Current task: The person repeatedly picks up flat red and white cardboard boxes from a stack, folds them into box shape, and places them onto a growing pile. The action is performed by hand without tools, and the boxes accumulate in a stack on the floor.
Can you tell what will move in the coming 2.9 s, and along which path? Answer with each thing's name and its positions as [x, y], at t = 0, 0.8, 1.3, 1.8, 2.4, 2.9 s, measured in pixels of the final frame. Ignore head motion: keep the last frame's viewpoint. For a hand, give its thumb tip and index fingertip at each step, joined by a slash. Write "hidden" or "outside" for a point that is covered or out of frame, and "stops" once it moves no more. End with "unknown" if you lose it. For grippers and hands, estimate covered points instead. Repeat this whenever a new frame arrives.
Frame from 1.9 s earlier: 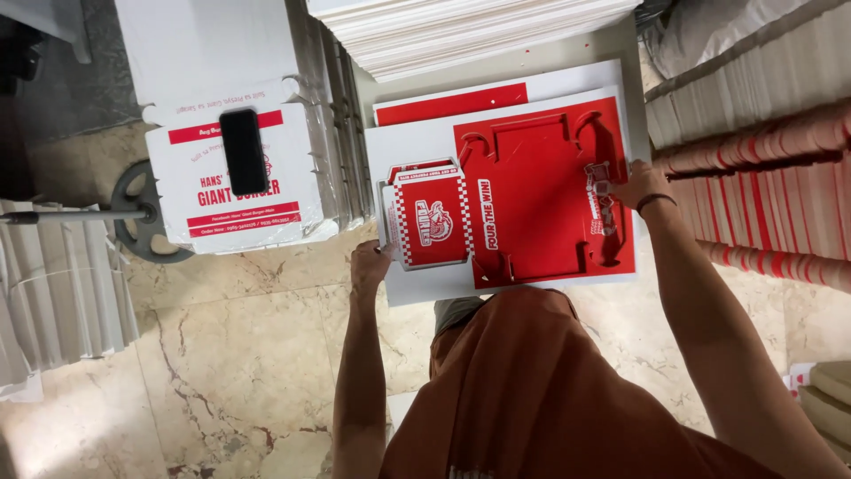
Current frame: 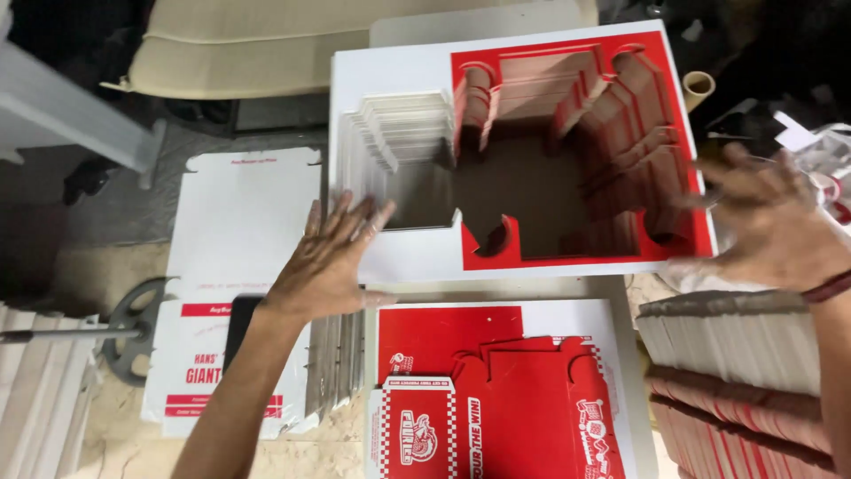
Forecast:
red and white cardboard offcut frames: [512, 157] [525, 150] [526, 158] [498, 231] stops
red die-cut box blanks: [503, 423] [503, 423] [503, 423] [504, 427] [494, 427] [493, 475]
left hand: [394, 299]/[385, 195] [370, 159]/[319, 130] [351, 159]/[331, 147] [397, 436]/[362, 413] [384, 446]/[368, 422] [359, 452]/[362, 422]
right hand: [710, 251]/[727, 185] [687, 114]/[737, 144] [658, 126]/[690, 107] [590, 424]/[623, 397] [578, 393]/[605, 374] [593, 473]/[587, 460]

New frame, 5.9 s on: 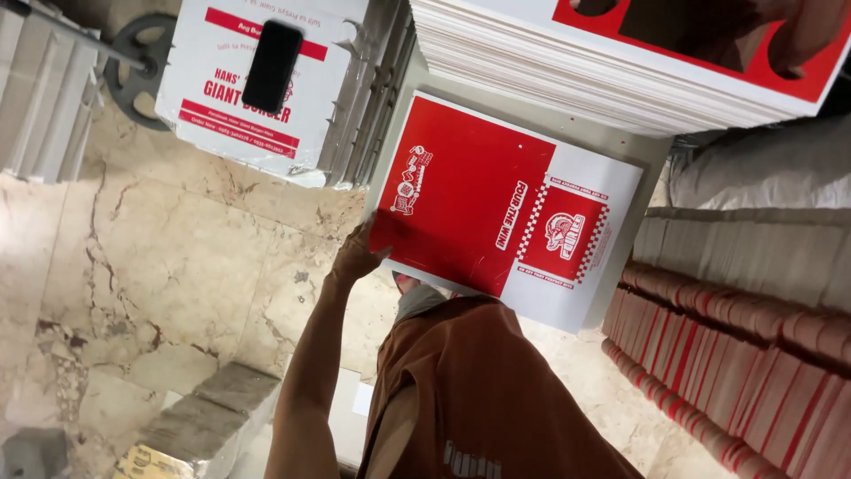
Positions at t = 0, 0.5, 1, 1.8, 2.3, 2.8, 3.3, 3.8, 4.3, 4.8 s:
bunch of red and white printed cardboard sheets: [505, 210] [505, 210] [505, 210] [505, 210] [505, 210] [505, 210] [509, 202] [510, 203] [520, 213] [534, 220]
left hand: [394, 249]/[382, 212] [397, 235]/[376, 203] [393, 250]/[384, 215] [350, 305]/[340, 300] [363, 336]/[380, 341] [379, 240]/[365, 219] [403, 241]/[385, 219] [391, 238]/[379, 219] [389, 235]/[375, 216] [379, 229]/[376, 214]

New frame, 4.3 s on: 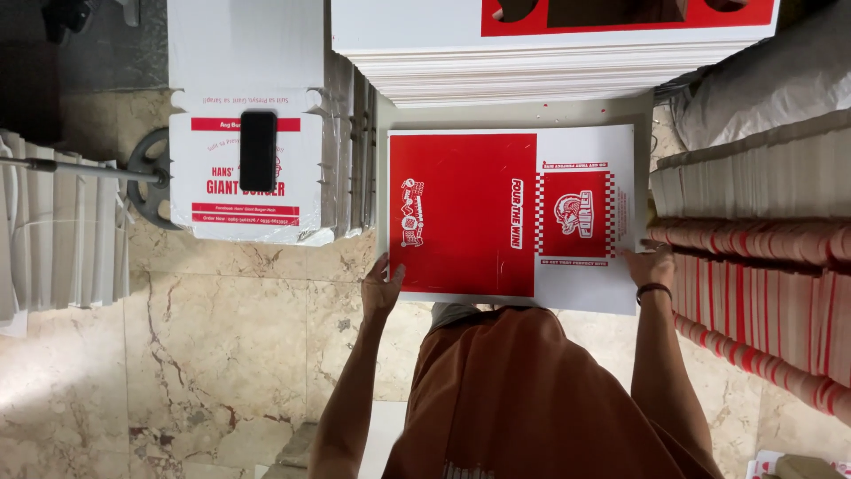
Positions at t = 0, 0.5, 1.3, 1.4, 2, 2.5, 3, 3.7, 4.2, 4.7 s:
bunch of red and white printed cardboard sheets: [512, 217] [519, 217] [495, 269] [496, 274] [529, 257] [542, 242] [507, 247] [498, 243] stops
left hand: [403, 268]/[386, 254] [393, 264]/[386, 251] [391, 322]/[391, 313] [381, 329]/[372, 305] [295, 184]/[295, 173] [326, 281]/[338, 265] [431, 296]/[401, 269] [551, 271]/[563, 222] [550, 264]/[577, 231] [539, 267]/[566, 242]
right hand: [616, 250]/[635, 247] [605, 272]/[604, 266] [606, 317]/[607, 318] [620, 333]/[622, 326] [774, 193]/[728, 218] [719, 309]/[708, 298] [633, 310]/[612, 302] [602, 314]/[607, 315] [589, 186]/[600, 189] [598, 229]/[625, 228]

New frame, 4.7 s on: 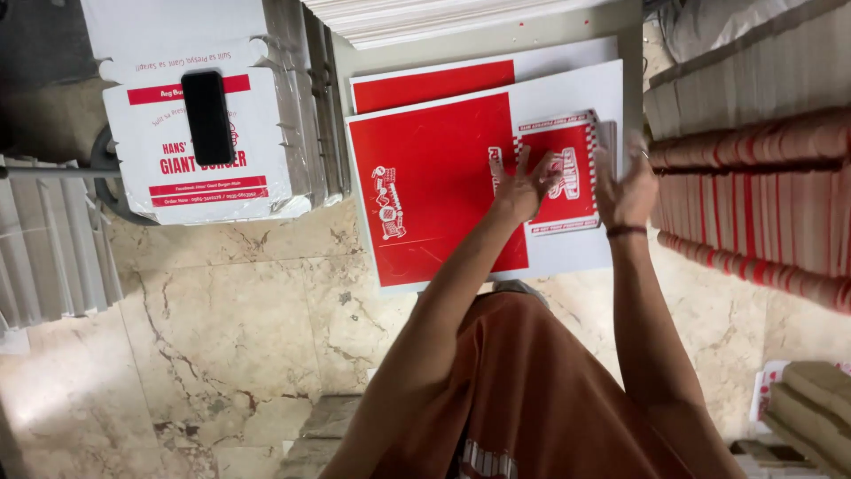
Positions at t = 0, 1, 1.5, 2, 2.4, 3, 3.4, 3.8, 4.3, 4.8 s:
bunch of red and white printed cardboard sheets: [489, 180] [501, 182] [511, 176] [515, 163] [517, 169] [525, 163] [522, 166] [515, 224] [496, 188] [493, 182]
left hand: [533, 207]/[559, 177] [516, 237]/[550, 198] [506, 198]/[516, 177] [449, 266]/[477, 215] [441, 254]/[476, 214] [454, 218]/[470, 184] [422, 162]/[405, 136] [450, 307]/[455, 311] [449, 277]/[458, 273] [383, 249]/[358, 231]
right hand: [592, 153]/[622, 148] [539, 248]/[530, 259] [536, 217]/[534, 238] [484, 270]/[480, 269] [442, 276]/[453, 272] [447, 300]/[438, 297] [494, 265]/[495, 283] [592, 266]/[607, 276] [547, 124]/[582, 64] [591, 248]/[572, 252]

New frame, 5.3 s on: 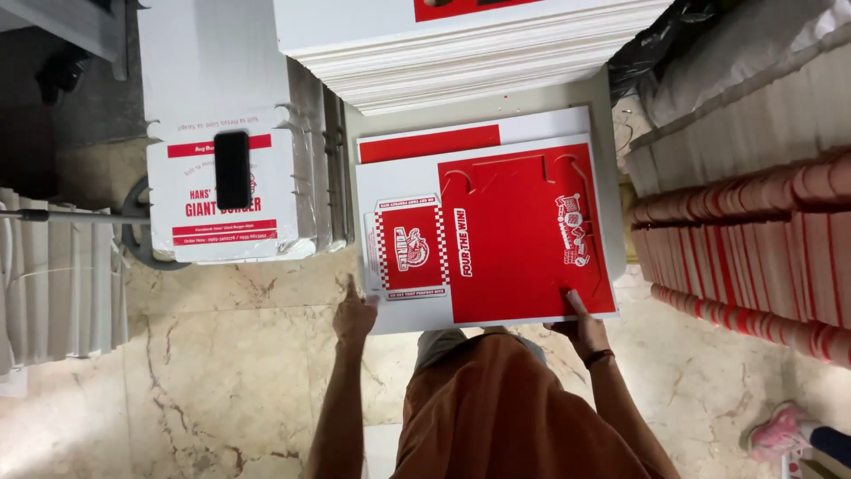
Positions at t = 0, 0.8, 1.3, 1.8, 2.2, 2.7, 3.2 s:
bunch of red and white printed cardboard sheets: [485, 236] [474, 229] [481, 223] [472, 217] [475, 221] [484, 228] [484, 229]
left hand: [383, 295]/[362, 277] [576, 286]/[577, 239] [577, 273]/[581, 241] [547, 277]/[575, 244] [560, 276]/[574, 246] [514, 273]/[521, 250] [402, 305]/[395, 303]
right hand: [569, 288]/[570, 294] [598, 294]/[571, 297] [588, 280]/[585, 290] [575, 270]/[573, 305] [576, 278]/[573, 307] [584, 279]/[573, 304] [529, 288]/[522, 304]

